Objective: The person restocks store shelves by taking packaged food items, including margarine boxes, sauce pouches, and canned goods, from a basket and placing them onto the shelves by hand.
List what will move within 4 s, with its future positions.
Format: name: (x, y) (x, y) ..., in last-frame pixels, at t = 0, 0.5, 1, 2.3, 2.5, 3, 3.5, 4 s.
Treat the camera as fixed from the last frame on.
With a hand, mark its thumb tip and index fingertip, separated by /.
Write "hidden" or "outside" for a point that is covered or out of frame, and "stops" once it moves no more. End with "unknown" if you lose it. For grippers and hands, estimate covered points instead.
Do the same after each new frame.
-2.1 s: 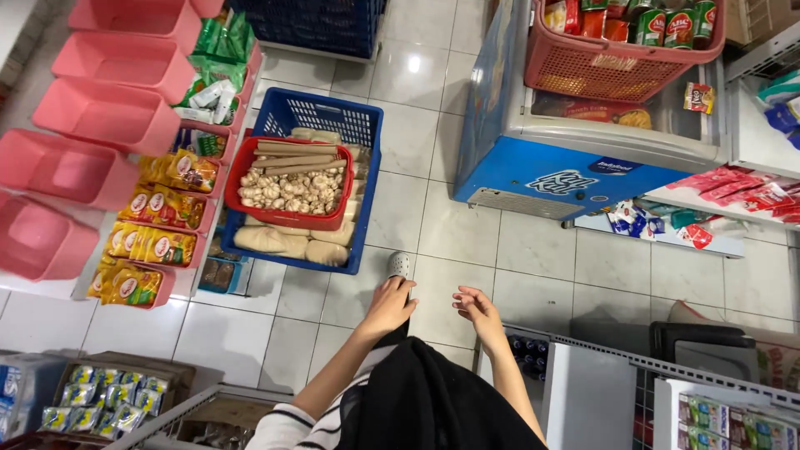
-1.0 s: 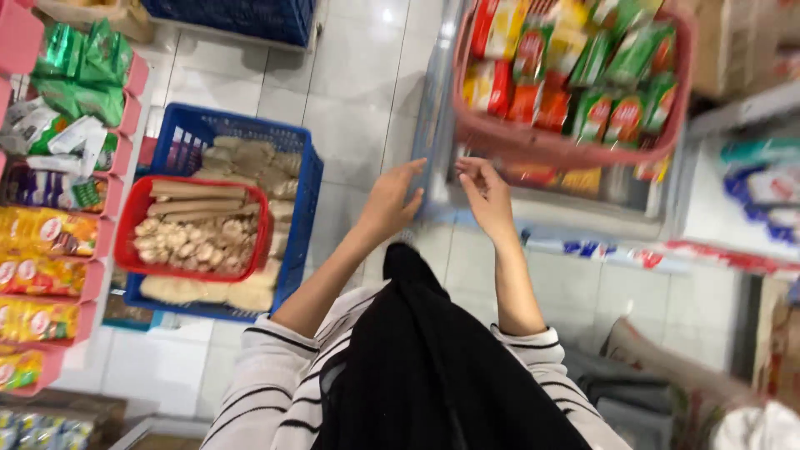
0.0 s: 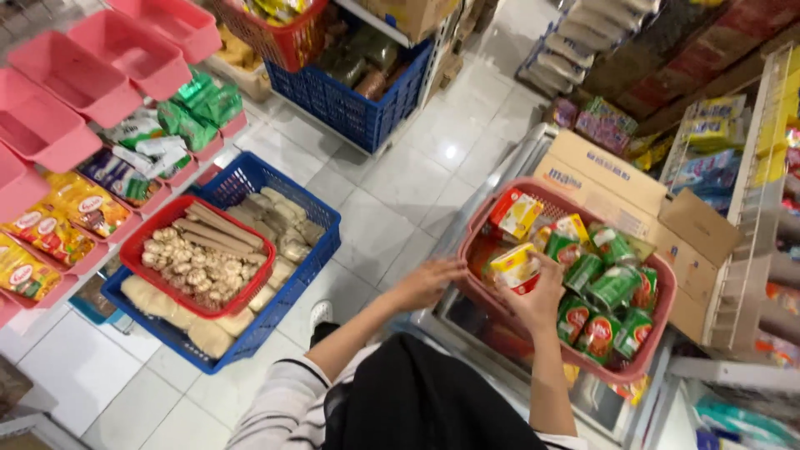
yellow and red margarine box: (515, 269) (407, 281) (251, 373) outside outside outside outside outside
left hand: (441, 291)/(465, 273) (405, 300)/(422, 282) (237, 366)/(268, 335) outside outside outside outside outside
right hand: (499, 278)/(533, 251) (396, 310)/(417, 269) (251, 403)/(222, 366) outside outside outside outside outside

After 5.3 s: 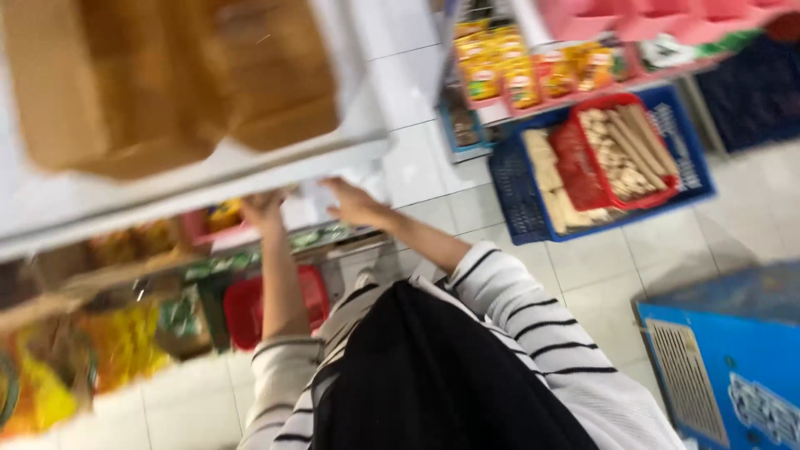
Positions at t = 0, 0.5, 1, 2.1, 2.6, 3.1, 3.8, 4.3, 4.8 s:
left hand: (280, 184)/(249, 172) (306, 197)/(268, 180) (309, 201)/(274, 181) (453, 265)/(465, 256) (617, 331)/(632, 331) (734, 383)/(747, 387) outside outside outside
right hand: (327, 207)/(319, 179) (313, 190)/(314, 164) (314, 184)/(314, 163) (492, 269)/(506, 254) (636, 363)/(645, 353) (726, 395)/(745, 399) outside outside outside

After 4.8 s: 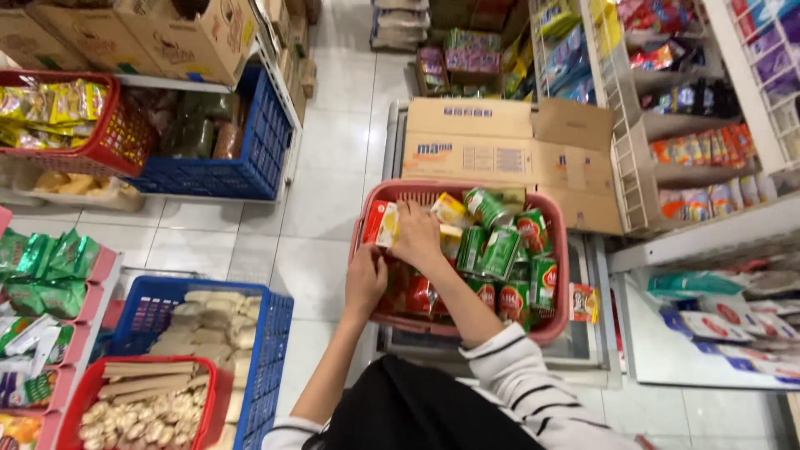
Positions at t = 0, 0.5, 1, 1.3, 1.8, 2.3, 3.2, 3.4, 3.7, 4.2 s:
yellow and red margarine box: (381, 225) (350, 353) outside outside outside outside outside outside outside outside
left hand: (380, 258)/(376, 248) (301, 312)/(360, 309) outside/(188, 429) outside outside outside outside outside outside outside
right hand: (392, 247)/(401, 202) (379, 359)/(336, 307) outside outside outside outside outside outside outside outside

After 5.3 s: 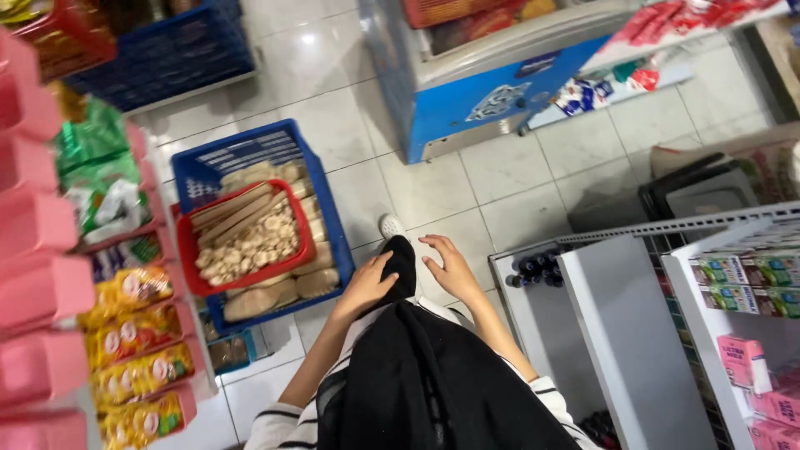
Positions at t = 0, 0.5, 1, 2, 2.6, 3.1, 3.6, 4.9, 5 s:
yellow and red margarine box: outside outside outside outside outside (460, 27) (448, 120) (469, 335) (461, 359)
left hand: (395, 274)/(388, 250) (410, 132)/(410, 118) outside outside outside (449, 40)/(438, 28) (439, 147)/(414, 126) (500, 357)/(482, 355) (486, 373)/(473, 373)
right hand: (423, 259)/(420, 239) (437, 109)/(433, 92) outside outside outside outside (484, 99)/(454, 104) (479, 343)/(475, 355) (468, 371)/(464, 379)

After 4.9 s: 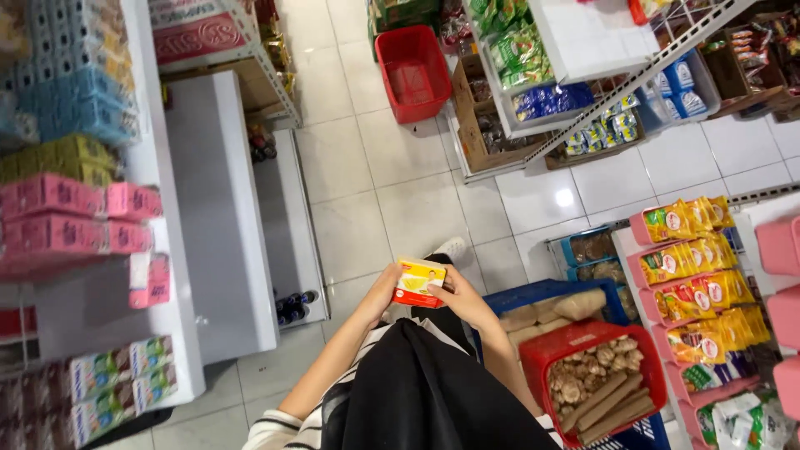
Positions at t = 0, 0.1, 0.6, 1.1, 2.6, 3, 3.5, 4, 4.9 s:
yellow and red margarine box: (420, 283) (428, 258) (488, 153) (527, 96) hidden (585, 50) (585, 50) hidden hidden
left hand: (399, 265)/(409, 263) (412, 249)/(418, 246) (477, 143)/(478, 134) (520, 96)/(516, 73) (538, 114)/(538, 104) (503, 176)/(497, 167) (395, 237)/(386, 228) outside outside
right hand: (429, 285)/(427, 270) (440, 257)/(437, 247) (506, 148)/(508, 141) (539, 92)/(554, 86) (536, 126)/(535, 115) (510, 159)/(502, 149) (389, 227)/(376, 221) outside outside

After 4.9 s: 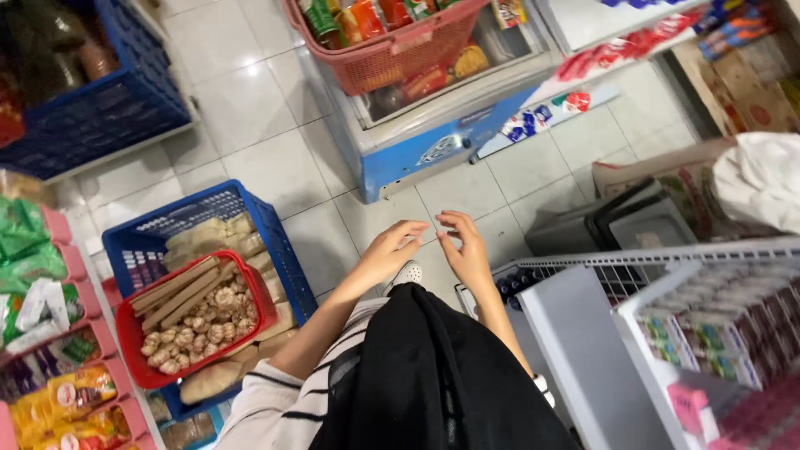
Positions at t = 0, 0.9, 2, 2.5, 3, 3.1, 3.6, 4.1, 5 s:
yellow and red margarine box: hidden outside outside (351, 108) (357, 157) (367, 168) (368, 262) (347, 408) outside
left hand: (418, 242)/(426, 226) (341, 121)/(341, 103) (343, 9)/outside (351, 116)/(339, 93) (339, 186)/(336, 148) (349, 198)/(346, 163) (351, 298)/(335, 259) (348, 417)/(341, 404) outside
right hand: (439, 231)/(438, 215) (409, 117)/(404, 106) (364, 26)/(366, 3) (372, 96)/(362, 88) (380, 196)/(338, 176) (389, 195)/(346, 178) (378, 246)/(330, 236) (350, 388)/(314, 397) outside

